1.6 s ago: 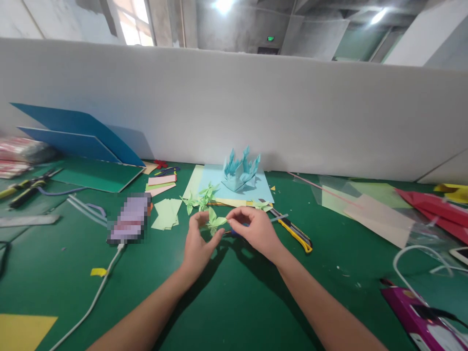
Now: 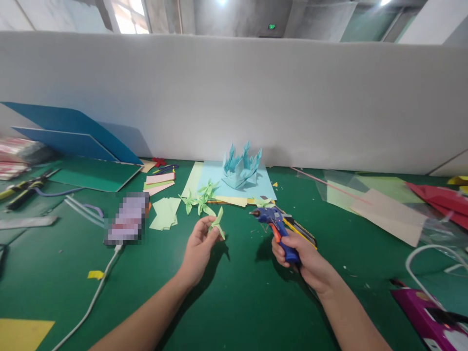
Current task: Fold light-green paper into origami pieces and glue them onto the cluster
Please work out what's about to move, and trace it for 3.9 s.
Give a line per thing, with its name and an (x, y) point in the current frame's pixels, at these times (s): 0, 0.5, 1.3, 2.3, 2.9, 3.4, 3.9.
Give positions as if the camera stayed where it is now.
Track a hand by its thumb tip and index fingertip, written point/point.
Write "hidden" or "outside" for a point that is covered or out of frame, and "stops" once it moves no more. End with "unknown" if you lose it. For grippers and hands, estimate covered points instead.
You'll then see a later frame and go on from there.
light-green origami flower: (218, 223) (221, 223) (226, 226) (226, 226) (219, 224) (230, 231) (239, 239)
blue hot glue gun: (274, 220) (275, 228) (267, 235) (274, 230) (268, 223) (264, 229) (265, 229)
left hand: (221, 227)/(217, 221) (223, 227)/(219, 224) (228, 231)/(224, 225) (229, 231)/(225, 227) (222, 230)/(218, 227) (234, 237)/(227, 234) (244, 249)/(239, 245)
right hand: (277, 238)/(277, 239) (267, 245)/(265, 250) (261, 245)/(262, 252) (268, 239)/(268, 247) (268, 231)/(273, 236) (259, 240)/(270, 239) (249, 254)/(248, 259)

